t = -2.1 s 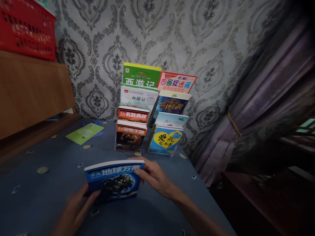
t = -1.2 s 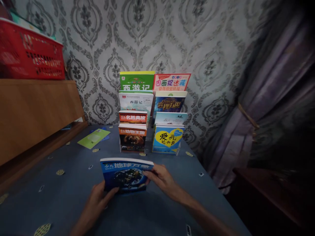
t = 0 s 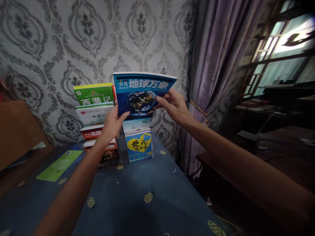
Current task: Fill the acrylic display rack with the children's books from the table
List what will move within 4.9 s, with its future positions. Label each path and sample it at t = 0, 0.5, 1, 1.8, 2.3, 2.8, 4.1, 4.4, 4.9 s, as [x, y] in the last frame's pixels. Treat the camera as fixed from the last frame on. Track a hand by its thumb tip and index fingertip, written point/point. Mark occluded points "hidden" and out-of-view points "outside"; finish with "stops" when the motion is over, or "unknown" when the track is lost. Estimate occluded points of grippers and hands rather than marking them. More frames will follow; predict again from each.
blue book with Earth cover: [141, 98] [139, 101] [138, 102] [135, 113] [137, 118] hidden hidden hidden hidden
left hand: [129, 112]/[128, 108] [128, 112]/[126, 112] [129, 114]/[127, 114] [125, 116]/[124, 115] [129, 119]/[127, 127] [127, 122]/[125, 124] [128, 130]/[126, 128] [128, 134]/[127, 130] [128, 136]/[129, 132]
right hand: [154, 97]/[151, 90] [150, 98]/[146, 94] [147, 101]/[145, 96] [142, 114]/[142, 114] [144, 116]/[140, 123] [145, 114]/[140, 121] [147, 115]/[143, 120] [147, 115]/[140, 119] [149, 114]/[139, 119]

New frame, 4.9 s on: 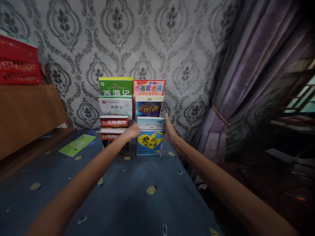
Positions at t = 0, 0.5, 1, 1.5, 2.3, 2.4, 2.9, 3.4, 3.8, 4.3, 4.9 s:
right hand: [165, 112]/[153, 116] [169, 115]/[154, 118] [167, 126]/[157, 125] unknown

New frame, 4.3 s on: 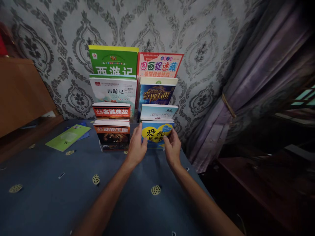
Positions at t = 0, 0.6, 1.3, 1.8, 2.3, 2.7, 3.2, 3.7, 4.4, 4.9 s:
right hand: [164, 135]/[169, 124] [163, 136]/[170, 124] [166, 133]/[170, 122] [168, 128]/[172, 117] [171, 134]/[174, 126] [169, 135]/[170, 128] [170, 138]/[168, 131] [167, 144]/[165, 137] [166, 147]/[165, 138] [166, 147]/[165, 138]

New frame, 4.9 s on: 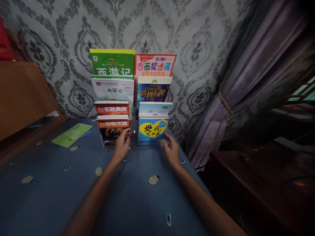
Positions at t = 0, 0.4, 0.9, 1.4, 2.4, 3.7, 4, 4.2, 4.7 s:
light green book with boy playing guitar: [72, 135] [72, 135] [72, 135] [72, 135] [72, 135] [73, 132] [72, 144] [70, 154] [83, 173]
left hand: [128, 138]/[131, 129] [128, 140]/[132, 133] [128, 147]/[134, 143] [134, 147]/[135, 136] [133, 155]/[137, 146] [74, 144]/[76, 144] unknown
right hand: [164, 142]/[162, 133] [164, 143]/[163, 135] [161, 147]/[161, 141] [161, 145]/[164, 138] [158, 144]/[163, 135] [152, 156]/[152, 148] [153, 156]/[151, 148] [152, 156]/[150, 149] [150, 158]/[148, 152]

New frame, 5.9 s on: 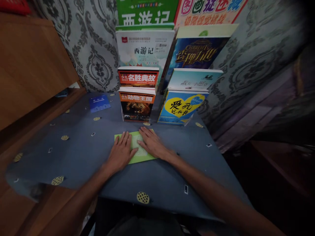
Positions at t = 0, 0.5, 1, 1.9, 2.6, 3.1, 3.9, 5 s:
light green book with boy playing guitar: [136, 146] [138, 148] [139, 149] [134, 151] [144, 146] [139, 159] stops
left hand: [135, 147]/[131, 136] [131, 147]/[125, 135] [142, 163]/[143, 149] [137, 160]/[144, 148] [136, 142]/[133, 148] [125, 144]/[122, 140] [120, 144]/[123, 133] [144, 172]/[143, 154]
right hand: [138, 140]/[137, 130] [145, 148]/[147, 134] [151, 174]/[150, 155] [144, 166]/[136, 142] [162, 141]/[158, 137] [146, 138]/[149, 142] [136, 141]/[137, 130] [141, 164]/[140, 149]

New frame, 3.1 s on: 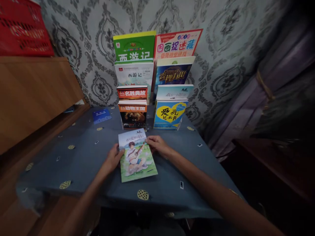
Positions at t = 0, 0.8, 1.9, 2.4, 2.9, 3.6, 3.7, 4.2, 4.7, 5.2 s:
light green book with boy playing guitar: [136, 155] [137, 160] [135, 156] [136, 159] [137, 158] [138, 156] [139, 153] [139, 143] [137, 146] [127, 161]
left hand: [125, 146]/[123, 144] [121, 148]/[123, 138] [142, 168]/[141, 153] [129, 152]/[128, 144] [125, 142]/[122, 134] [125, 127]/[128, 133] [122, 122]/[127, 131] [132, 134]/[131, 137] [127, 134]/[127, 134] [124, 145]/[125, 142]
right hand: [143, 140]/[146, 144] [135, 145]/[135, 136] [140, 165]/[139, 152] [139, 164]/[137, 151] [135, 148]/[135, 139] [142, 135]/[141, 129] [142, 134]/[140, 129] [144, 139]/[147, 128] [144, 141]/[144, 135] [146, 145]/[145, 144]

